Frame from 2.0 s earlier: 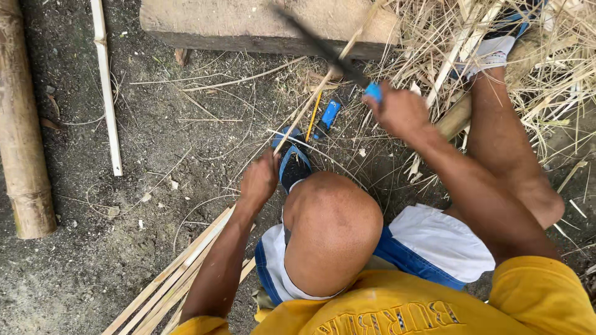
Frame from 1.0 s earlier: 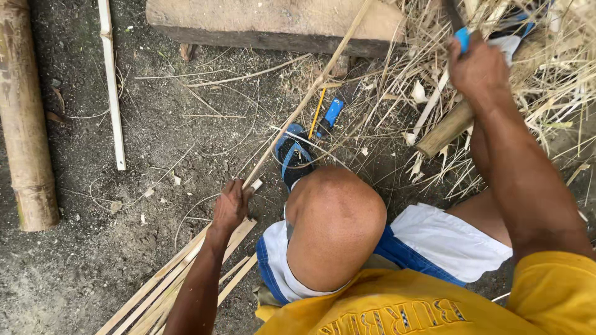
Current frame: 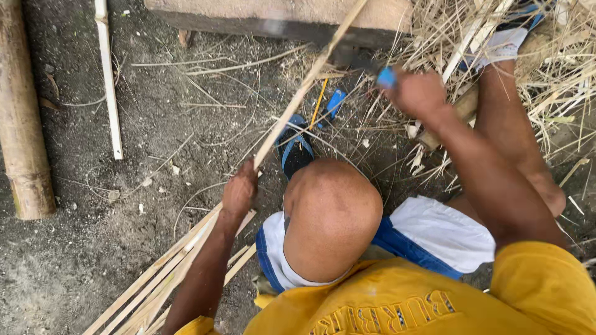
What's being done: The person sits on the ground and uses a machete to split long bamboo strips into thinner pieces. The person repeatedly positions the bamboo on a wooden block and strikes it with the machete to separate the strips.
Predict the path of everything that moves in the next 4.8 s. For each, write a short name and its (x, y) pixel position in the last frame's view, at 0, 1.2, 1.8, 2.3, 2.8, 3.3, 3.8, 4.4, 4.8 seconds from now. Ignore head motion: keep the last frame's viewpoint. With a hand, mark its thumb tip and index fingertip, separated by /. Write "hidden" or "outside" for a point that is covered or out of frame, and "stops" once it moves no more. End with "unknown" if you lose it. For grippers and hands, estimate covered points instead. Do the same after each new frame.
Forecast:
machete with blue handle: (346, 58) (448, 5) (351, 29) (343, 49) (347, 49) (278, 128) (272, 138) (288, 100) (343, 39)
long tan bamboo strip: (300, 95) (290, 92) (239, 142) (201, 44) (314, 76) (309, 89) (309, 94) (309, 91) (301, 101)
left hand: (256, 173)/(249, 164) (239, 179)/(237, 173) (260, 111)/(257, 100) (215, 36)/(207, 30) (295, 119)/(288, 120) (273, 151)/(271, 158) (281, 153)/(280, 163) (286, 141)/(277, 139) (265, 166)/(258, 172)
right hand: (388, 80)/(408, 86) (421, 35)/(433, 43) (374, 74)/(388, 83) (372, 108)/(383, 120) (372, 110)/(388, 109) (345, 124)/(361, 112) (344, 137)/(358, 123) (343, 130)/(363, 119) (364, 91)/(384, 88)

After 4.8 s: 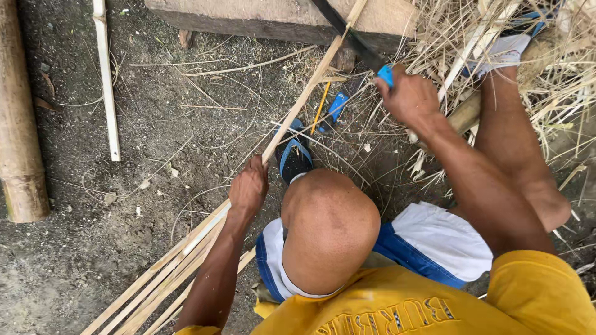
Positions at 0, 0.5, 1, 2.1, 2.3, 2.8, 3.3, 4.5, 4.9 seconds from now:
machete with blue handle: (348, 35) (389, 22) (286, 121) (411, 20) (283, 130) (281, 132) (281, 137) (405, 30) (414, 27)
long tan bamboo strip: (304, 97) (299, 106) (309, 87) (307, 97) (312, 87) (311, 88) (317, 89) (322, 91) (316, 91)
left hand: (266, 162)/(259, 167) (252, 177)/(253, 181) (273, 152)/(272, 159) (266, 171)/(263, 158) (281, 145)/(273, 148) (268, 155)/(264, 163) (284, 146)/(280, 152) (310, 123)/(303, 96) (273, 158)/(271, 151)
right hand: (368, 89)/(389, 86) (401, 71)/(425, 68) (350, 127)/(367, 108) (408, 57)/(436, 51) (347, 143)/(359, 120) (348, 135)/(365, 118) (345, 144)/(358, 123) (413, 69)/(428, 77) (425, 65)/(438, 75)

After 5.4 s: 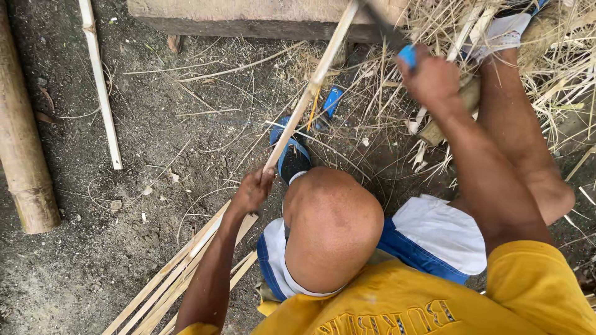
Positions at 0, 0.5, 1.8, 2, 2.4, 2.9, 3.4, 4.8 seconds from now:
machete with blue handle: (384, 28) (317, 58) (370, 31) (370, 37) (310, 65) (279, 123) (277, 131) (367, 41)
long tan bamboo strip: (307, 95) (304, 93) (304, 99) (306, 100) (309, 104) (312, 88) (308, 87) (297, 104)
left hand: (277, 162)/(279, 172) (282, 145)/(272, 147) (274, 161)/(267, 152) (296, 109)/(296, 111) (282, 143)/(289, 164) (283, 143)/(286, 154) (280, 144)/(276, 144) (275, 157)/(265, 140)
right hand: (389, 70)/(410, 68) (353, 104)/(374, 97) (389, 65)/(407, 69) (388, 74)/(398, 75) (370, 87)/(388, 79) (349, 121)/(364, 107) (342, 134)/(357, 122) (381, 84)/(396, 86)

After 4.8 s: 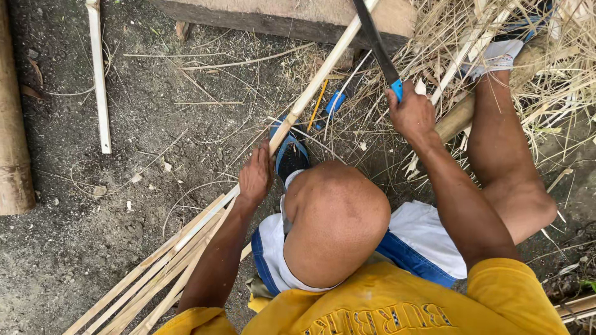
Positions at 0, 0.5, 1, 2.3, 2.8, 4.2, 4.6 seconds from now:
machete with blue handle: (377, 47) (394, 22) (298, 100) (431, 12) (257, 83) (168, 101) (213, 58)
long tan bamboo strip: (302, 102) (301, 91) (310, 88) (280, 124) (168, 256) hidden hidden
long pale bamboo strip: (99, 76) (99, 76) (99, 76) (99, 76) (99, 76) (116, 55) (131, 15)
left hand: (275, 154)/(266, 136) (265, 161)/(261, 150) (276, 148)/(276, 144) (274, 130)/(275, 128) (263, 162)/(256, 157) (132, 132)/(130, 133) (155, 115)/(164, 123)
right hand: (387, 90)/(401, 94) (392, 63)/(411, 64) (363, 111)/(379, 102) (428, 53)/(440, 64) (310, 119)/(322, 108) (217, 119)/(231, 111) (268, 110)/(277, 92)

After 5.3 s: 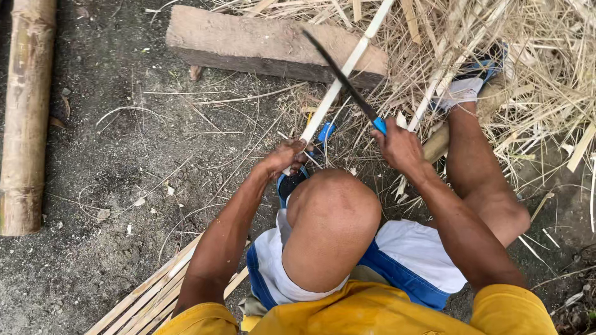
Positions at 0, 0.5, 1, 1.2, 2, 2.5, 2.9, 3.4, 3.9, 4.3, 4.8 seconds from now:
machete with blue handle: (346, 82) (363, 65) (349, 67) (321, 87) (280, 130) (299, 108) (373, 64) (335, 63) (309, 87) (334, 73) (321, 85)
long pale bamboo strip: (343, 74) (341, 86) (334, 95) (326, 98) (328, 108) (333, 109) (325, 120) (311, 113) (312, 126) (303, 128) (319, 132)
left hand: (305, 144)/(312, 152) (295, 154)/(297, 166) (290, 164)/(293, 177) (281, 172)/(282, 185) (296, 156)/(296, 161) (312, 142)/(314, 153) (299, 137)/(306, 148) (281, 161)/(287, 168) (282, 174)/(285, 184) (273, 201)/(276, 194) (322, 142)/(321, 143)
right hand: (373, 132)/(385, 132) (389, 107)/(405, 112) (372, 112)/(387, 115) (361, 123)/(379, 117) (346, 128)/(363, 122) (355, 125)/(373, 116) (390, 98)/(402, 107) (355, 109)/(373, 105) (355, 110)/(371, 106) (371, 95)/(391, 96) (359, 118)/(378, 117)

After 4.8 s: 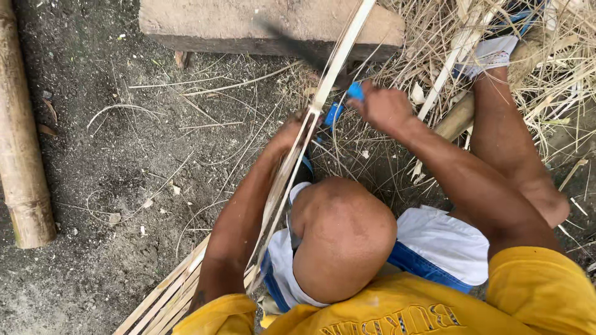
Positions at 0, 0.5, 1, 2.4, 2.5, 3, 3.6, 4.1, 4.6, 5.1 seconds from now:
machete with blue handle: (312, 59) (374, 27) (292, 92) (394, 5) (340, 19) (380, 27) (431, 40) (362, 48) (373, 81) (342, 48)
long pale bamboo strip: (314, 110) (313, 110) (317, 110) (307, 94) (305, 98) (286, 76) (293, 71) (293, 71) (293, 71) (263, 81)
thin bamboo offcut: hidden hidden hidden hidden hidden hidden (367, 21) (356, 46) hidden hidden
left hand: (318, 123)/(318, 123) (299, 124)/(300, 120) (306, 126)/(308, 143) (255, 176)/(259, 192) (259, 172)/(261, 188) (284, 94)/(281, 82) (331, 74)/(331, 81) (349, 57)/(338, 52) outside (261, 112)/(240, 95)
right hand: (357, 95)/(378, 91) (389, 59)/(409, 56) (354, 106)/(373, 96) (399, 51)/(418, 49) (381, 71)/(402, 58) (390, 89)/(384, 106) (423, 124)/(403, 123) (378, 108)/(373, 127) (375, 115)/(370, 131) (367, 124)/(374, 122)

